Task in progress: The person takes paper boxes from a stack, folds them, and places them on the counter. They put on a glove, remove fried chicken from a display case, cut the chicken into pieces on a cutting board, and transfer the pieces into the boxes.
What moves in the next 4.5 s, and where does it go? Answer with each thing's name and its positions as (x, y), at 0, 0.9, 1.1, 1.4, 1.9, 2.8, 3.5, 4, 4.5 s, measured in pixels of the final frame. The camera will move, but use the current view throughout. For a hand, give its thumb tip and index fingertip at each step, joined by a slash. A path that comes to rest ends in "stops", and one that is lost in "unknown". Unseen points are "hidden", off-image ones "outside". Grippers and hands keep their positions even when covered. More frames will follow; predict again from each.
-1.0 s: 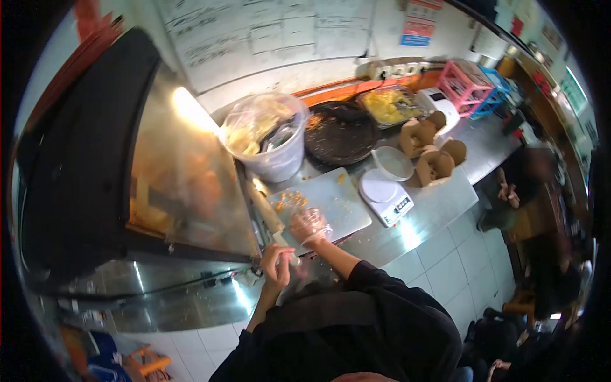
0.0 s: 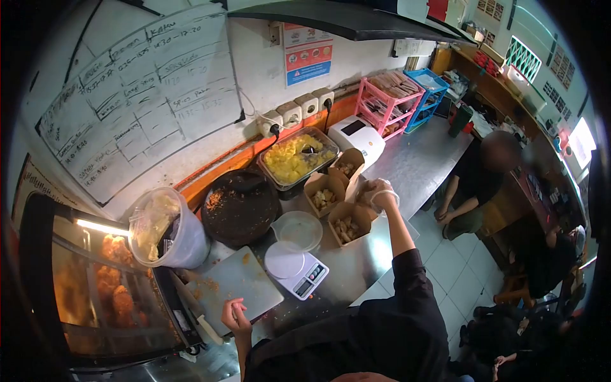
brown paper box with chicken: (324, 196) (324, 196) (324, 196) (324, 196) (324, 196) (324, 193) (313, 222) outside hidden
brown paper box with chicken: (349, 225) (349, 225) (349, 225) (349, 225) (349, 225) (346, 223) (360, 248) outside outside
brown paper box with chicken: (347, 168) (347, 168) (347, 168) (347, 168) (347, 168) (364, 190) (387, 209) outside outside
clear plastic glove: (376, 194) (251, 272) (242, 293) (213, 284) (209, 286) (204, 290) (204, 290) (204, 290) hidden
left hand: (234, 304)/(240, 302) (247, 304)/(210, 305) (209, 317)/(183, 310) (179, 318)/(161, 308) (221, 324)/(209, 312) (338, 208)/(336, 204) (339, 239)/(334, 240) outside unknown
right hand: (369, 192)/(372, 188) (226, 296)/(221, 273) (219, 335)/(212, 312) (217, 342)/(204, 318) (210, 316)/(196, 300) (359, 182)/(353, 181) (387, 193)/(380, 192) outside outside

